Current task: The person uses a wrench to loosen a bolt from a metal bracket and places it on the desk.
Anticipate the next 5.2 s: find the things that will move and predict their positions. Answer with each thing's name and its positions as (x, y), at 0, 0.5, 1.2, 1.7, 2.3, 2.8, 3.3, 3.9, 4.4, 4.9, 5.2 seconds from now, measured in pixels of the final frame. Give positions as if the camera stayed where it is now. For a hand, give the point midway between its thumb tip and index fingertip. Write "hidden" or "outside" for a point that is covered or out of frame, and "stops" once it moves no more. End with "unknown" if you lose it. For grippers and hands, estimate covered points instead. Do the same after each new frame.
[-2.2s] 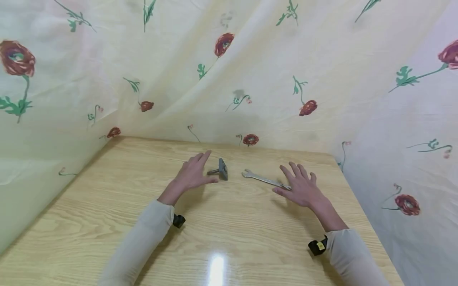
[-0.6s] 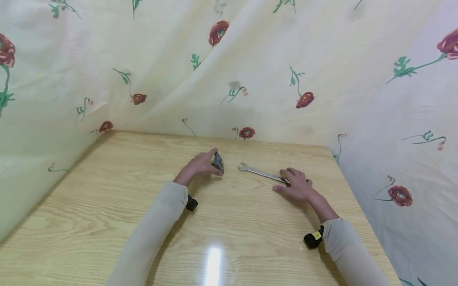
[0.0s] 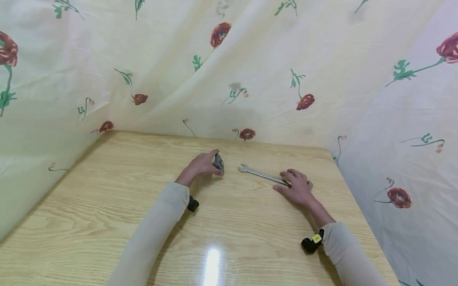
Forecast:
silver combination wrench: (266, 176) (266, 176) (265, 175) (266, 175) (265, 176) (268, 168) (263, 166) (259, 166) (256, 166) (253, 167) (252, 167)
right hand: (285, 179) (286, 180) (286, 180) (288, 181) (287, 181) (289, 175) (285, 173) (281, 173) (278, 173) stops

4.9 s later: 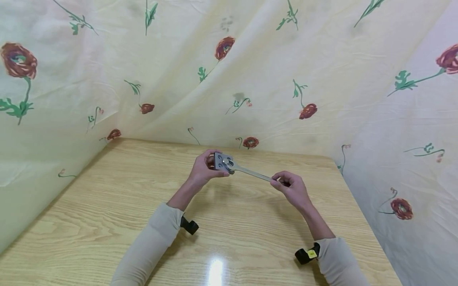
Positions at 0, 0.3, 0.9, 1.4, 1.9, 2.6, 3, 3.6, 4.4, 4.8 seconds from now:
silver combination wrench: (256, 174) (255, 174) (253, 175) (255, 176) (257, 174) (257, 171) (256, 169) (257, 166) (261, 166) (265, 170)
gray square metal bracket: (223, 164) (223, 164) (224, 165) (227, 168) (228, 170) (230, 172) (231, 173) stops
silver hex bolt: (225, 161) (225, 161) (226, 163) (229, 166) (231, 168) (233, 170) (234, 171) stops
left hand: (232, 163) (232, 163) (233, 164) (236, 167) (237, 169) (239, 171) (240, 172) stops
right hand: (279, 181) (278, 182) (274, 183) (277, 183) (277, 178) (277, 171) (276, 168) (275, 163) (280, 163) (286, 168)

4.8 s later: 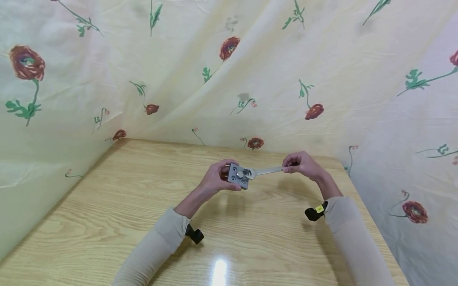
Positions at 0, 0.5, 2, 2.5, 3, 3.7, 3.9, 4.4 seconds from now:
silver combination wrench: (270, 171) (273, 174) (265, 180) stops
right hand: (291, 169) (295, 175) (289, 188) (288, 190) (289, 193) (287, 194) (286, 195) (287, 191)

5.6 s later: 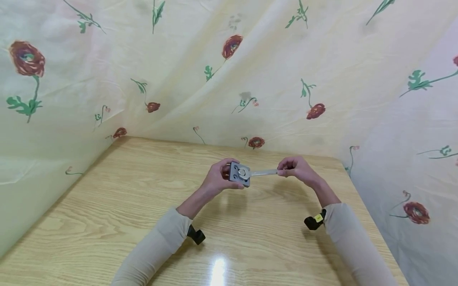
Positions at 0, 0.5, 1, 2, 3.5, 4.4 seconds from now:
silver combination wrench: (266, 172) (266, 170) (267, 169) (277, 168) (277, 180) (281, 184)
right hand: (286, 172) (283, 168) (285, 165) (296, 170) (299, 184) (302, 190)

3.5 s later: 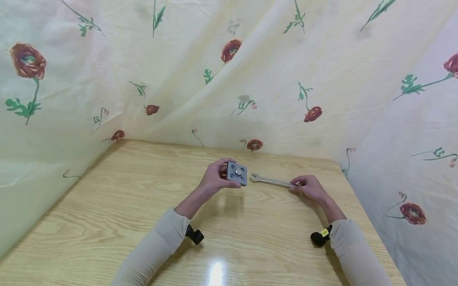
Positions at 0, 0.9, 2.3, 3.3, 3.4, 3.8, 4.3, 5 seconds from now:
silver combination wrench: (276, 182) (279, 186) (281, 188) (292, 191) stops
right hand: (297, 186) (301, 191) (303, 192) (270, 174) (266, 174) (256, 175) (250, 181) (251, 181)

